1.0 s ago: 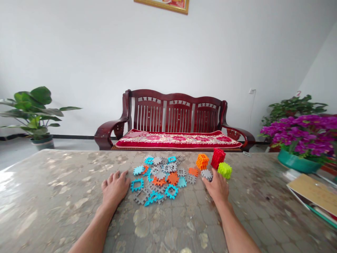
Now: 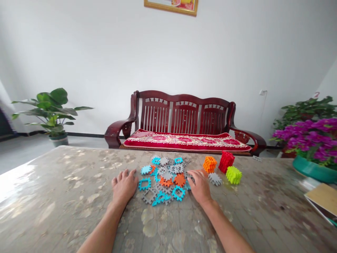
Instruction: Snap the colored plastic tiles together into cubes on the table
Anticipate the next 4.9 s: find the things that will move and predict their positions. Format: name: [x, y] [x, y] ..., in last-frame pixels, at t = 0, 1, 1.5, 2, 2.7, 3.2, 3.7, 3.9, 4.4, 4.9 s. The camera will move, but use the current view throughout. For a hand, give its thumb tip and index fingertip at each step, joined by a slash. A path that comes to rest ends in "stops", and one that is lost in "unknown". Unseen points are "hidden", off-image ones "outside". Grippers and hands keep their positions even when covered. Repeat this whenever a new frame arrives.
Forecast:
gray frame tile: [177, 169] [175, 170] [205, 173] [215, 177] stops
right hand: [190, 178]/[186, 173] [176, 172]/[175, 163] [202, 175]/[207, 166] [214, 178]/[223, 170] [215, 180]/[223, 171] [215, 179]/[224, 172] [214, 180]/[223, 171] [212, 178]/[220, 169] [184, 174]/[180, 164] [184, 174]/[182, 163]

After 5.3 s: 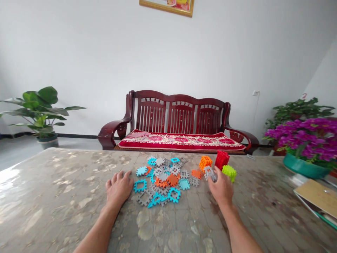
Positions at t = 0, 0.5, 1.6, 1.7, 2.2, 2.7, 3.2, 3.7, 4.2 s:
gray perforated tile: [175, 170] [175, 170] [175, 170] [175, 170] [176, 170] [177, 170] [178, 171] [179, 166] [210, 173]
right hand: [210, 176]/[214, 168] [214, 179]/[219, 171] [177, 175]/[175, 168] [176, 175]/[175, 168] [177, 174]/[178, 166] [180, 175]/[179, 166] [180, 177]/[179, 175] [181, 169]/[180, 170] [211, 176]/[216, 168]

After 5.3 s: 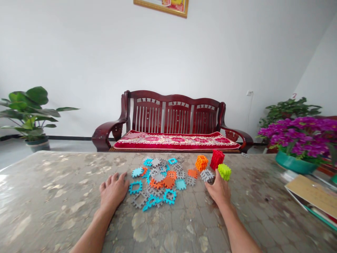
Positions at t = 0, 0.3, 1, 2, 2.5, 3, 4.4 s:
right hand: [209, 182]/[216, 170] [210, 181]/[216, 170] [208, 179]/[216, 169] [206, 178]/[216, 169] [206, 176]/[215, 167] [170, 181]/[167, 175] [193, 173]/[192, 170]

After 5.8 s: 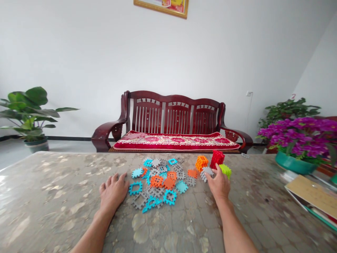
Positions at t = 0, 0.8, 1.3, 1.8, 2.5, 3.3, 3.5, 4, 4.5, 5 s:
gray perforated tile: hidden hidden hidden [161, 169] [161, 169] [159, 169] [161, 169] [187, 174] [187, 178] [187, 177]
right hand: [208, 172]/[216, 164] [206, 175]/[216, 165] [206, 174]/[215, 165] [181, 174]/[178, 172] [160, 171]/[161, 172] [159, 172]/[163, 170] [162, 169]/[163, 171] [188, 172]/[186, 168] [190, 183]/[189, 172] [189, 181]/[190, 171]

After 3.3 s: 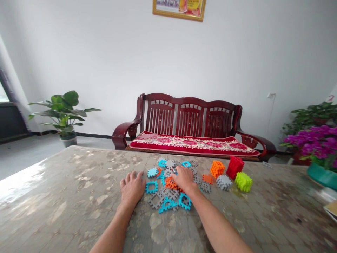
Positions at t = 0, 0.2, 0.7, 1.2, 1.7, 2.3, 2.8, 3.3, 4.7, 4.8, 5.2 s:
gray perforated tile: [173, 171] [175, 171] [202, 178] [202, 183] [201, 181] [206, 177] [223, 179] stops
blue square frame tile: [185, 201] [185, 201] [185, 201] [185, 201] [185, 201] [185, 201] [185, 201] [185, 201] [192, 189] [193, 190] [196, 194]
orange solid tile: [185, 187] [185, 187] [185, 187] [185, 187] [185, 187] [185, 187] [185, 187] [185, 187] [188, 188] [187, 189] [198, 190]
light blue solid tile: [196, 191] [196, 191] [196, 191] [196, 191] [196, 191] [196, 191] [196, 191] [196, 191] [206, 190] stops
right hand: [173, 174]/[176, 172] [176, 171]/[177, 172] [203, 176]/[200, 172] [204, 188]/[203, 177] [204, 186]/[204, 176] [208, 180]/[212, 170] [225, 179]/[233, 172] [221, 179]/[224, 172] [196, 185]/[190, 174] [186, 191]/[181, 177] [169, 202]/[167, 189]

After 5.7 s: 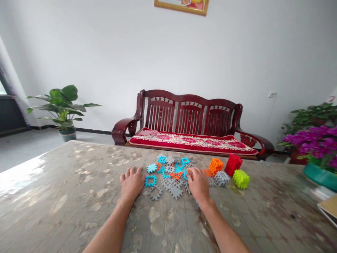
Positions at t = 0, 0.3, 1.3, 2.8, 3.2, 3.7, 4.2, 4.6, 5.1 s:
gray cutout tile: hidden hidden [193, 173] [200, 178] [197, 178] [198, 178] [218, 172] [223, 175] [222, 176]
orange grid tile: [184, 175] [192, 174] stops
right hand: [190, 175]/[186, 172] [168, 188]/[168, 187] [194, 174]/[192, 175] [200, 178]/[200, 170] [197, 181]/[195, 169] [197, 181]/[198, 175] [215, 173]/[218, 168] [223, 176]/[228, 172] [223, 177]/[228, 173]

